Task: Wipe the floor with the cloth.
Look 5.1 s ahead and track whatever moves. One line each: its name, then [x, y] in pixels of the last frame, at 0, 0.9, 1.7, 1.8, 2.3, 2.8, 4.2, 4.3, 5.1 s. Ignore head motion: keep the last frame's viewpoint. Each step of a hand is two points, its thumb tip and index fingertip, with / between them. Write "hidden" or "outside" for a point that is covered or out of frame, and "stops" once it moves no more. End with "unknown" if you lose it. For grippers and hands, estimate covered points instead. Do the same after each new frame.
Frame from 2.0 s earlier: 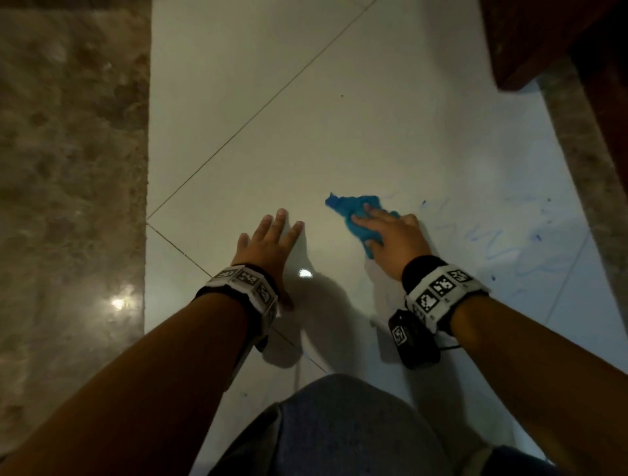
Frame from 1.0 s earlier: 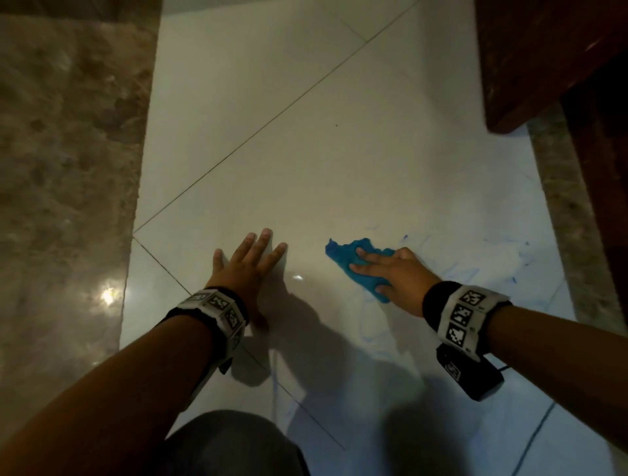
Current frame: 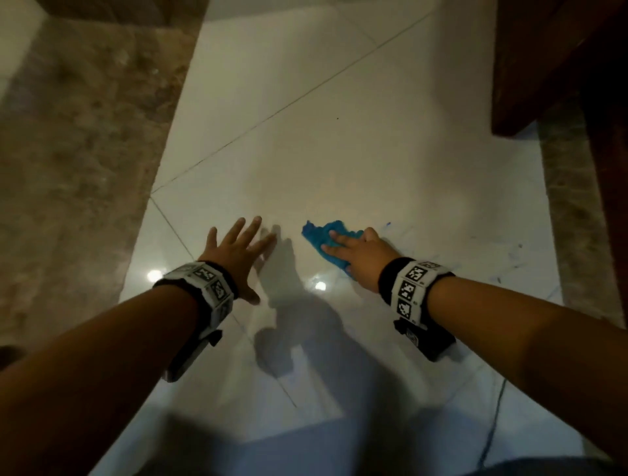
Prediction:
blue cloth: [330, 240] [343, 234] [299, 266] [310, 255] [347, 239] [347, 244] [418, 213] [381, 232] [376, 232]
left hand: [261, 304]/[271, 230] [299, 307]/[303, 230] [286, 310]/[289, 235] [285, 311]/[289, 236] [305, 304]/[306, 231] [314, 299]/[318, 223] stops
right hand: [344, 265]/[323, 240] [339, 248]/[336, 225] [305, 283]/[288, 262] [320, 268]/[305, 248] [354, 253]/[347, 224] [343, 269]/[339, 239] [417, 233]/[414, 212] [384, 253]/[373, 231] [375, 256]/[370, 234]

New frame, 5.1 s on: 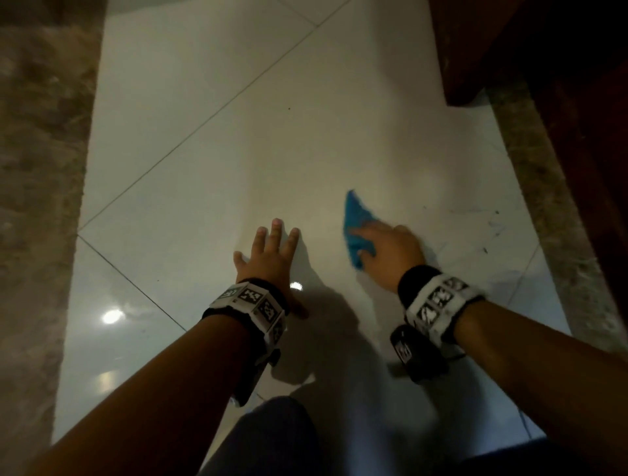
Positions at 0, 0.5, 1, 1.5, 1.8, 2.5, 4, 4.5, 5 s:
blue cloth: [357, 226] [325, 263] [362, 228] [401, 224] [369, 232] [391, 237] [404, 215] [393, 237] [404, 233]
left hand: [302, 315]/[294, 227] [302, 314]/[294, 225] [303, 314]/[296, 225] [338, 309]/[337, 223] [337, 310]/[336, 224] [338, 310]/[337, 224] [337, 311]/[339, 222] stops
right hand: [361, 251]/[351, 229] [346, 291]/[324, 269] [366, 257]/[359, 232] [402, 248]/[396, 220] [386, 253]/[369, 228] [400, 264]/[386, 229] [408, 227]/[403, 210] [395, 242]/[391, 225] [411, 231]/[400, 216]

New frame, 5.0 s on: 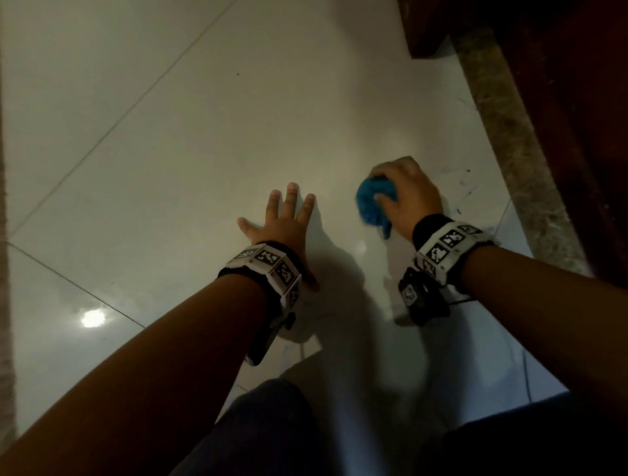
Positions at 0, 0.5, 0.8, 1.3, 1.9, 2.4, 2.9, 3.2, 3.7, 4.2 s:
blue cloth: [375, 202] [371, 197] [391, 179] [402, 175] [392, 195] [392, 205] [409, 197] [398, 195] [427, 173] [464, 166]
left hand: [315, 291]/[309, 196] [315, 292]/[309, 195] [314, 294]/[308, 196] [315, 292]/[309, 194] [314, 292]/[311, 193] [316, 289]/[310, 192] [365, 265]/[363, 181] stops
right hand: [382, 199]/[369, 185] [377, 208]/[366, 190] [399, 181]/[392, 163] [404, 185]/[405, 164] [405, 202]/[393, 179] [409, 209]/[398, 186] [425, 203]/[410, 181] [410, 200]/[400, 178] [439, 182]/[432, 159] [466, 161]/[473, 151]

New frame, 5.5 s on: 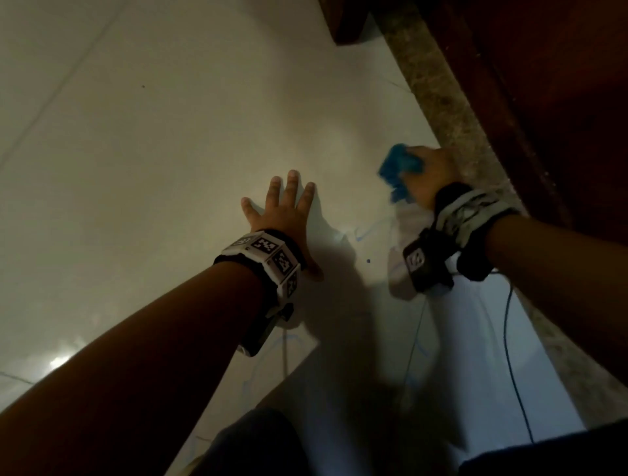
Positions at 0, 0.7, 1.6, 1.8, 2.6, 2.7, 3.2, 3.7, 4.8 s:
blue cloth: [398, 170] [372, 195] [374, 185] [364, 213] [387, 194] [392, 196] [373, 200] [405, 185] [383, 189]
right hand: [398, 173]/[403, 153] [372, 199]/[363, 179] [378, 196]/[374, 174] [381, 215]/[363, 200] [399, 199]/[384, 182] [408, 197]/[391, 179] [388, 201]/[370, 185] [404, 178]/[406, 175] [393, 193]/[375, 175]

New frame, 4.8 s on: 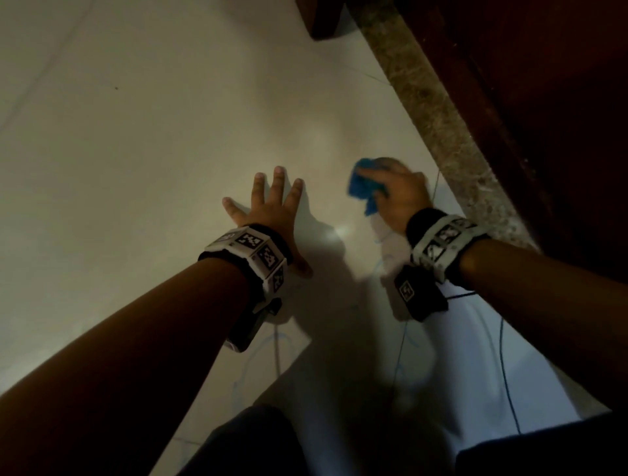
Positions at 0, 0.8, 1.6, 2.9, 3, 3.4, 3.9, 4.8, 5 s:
blue cloth: [366, 183] [358, 160] [369, 147] [385, 177] [367, 200] [369, 203] [388, 189] [248, 181] [217, 198]
left hand: [309, 277]/[297, 181] [308, 276]/[297, 180] [310, 277]/[298, 180] [309, 276]/[298, 179] [310, 276]/[299, 179] [309, 277]/[298, 180] [309, 276]/[298, 180] [223, 277]/[168, 204] [175, 307]/[111, 249]
right hand: [376, 186]/[358, 170] [363, 163]/[352, 153] [366, 150]/[352, 146] [394, 184]/[381, 166] [385, 200]/[364, 187] [388, 205]/[365, 190] [402, 192]/[383, 178] [258, 179]/[237, 165] [225, 202]/[205, 187]

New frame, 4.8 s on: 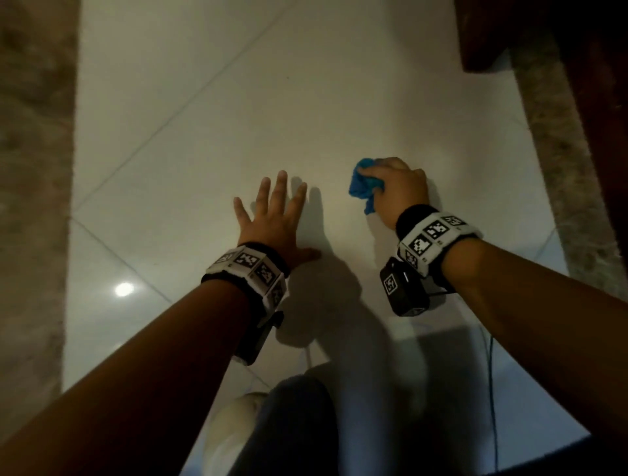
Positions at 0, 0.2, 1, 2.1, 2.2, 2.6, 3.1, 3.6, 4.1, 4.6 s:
blue cloth: [366, 182] [336, 188] [233, 234] [116, 322] [119, 376] [129, 396] [147, 387] [157, 309] [160, 305] [174, 352]
left hand: [322, 255]/[300, 181] [279, 266]/[247, 203] [145, 424]/[65, 368] [163, 474]/[90, 405] [162, 470]/[87, 403] [163, 468]/[87, 399] [164, 471]/[88, 400] [162, 473]/[88, 401] [162, 474]/[90, 401] [194, 431]/[133, 355]
right hand: [376, 183]/[361, 165] [343, 193]/[329, 176] [240, 245]/[224, 226] [123, 325]/[107, 319] [124, 373]/[101, 373] [141, 389]/[109, 386] [160, 376]/[126, 382] [171, 307]/[141, 297] [164, 309]/[150, 293] [183, 351]/[160, 341]

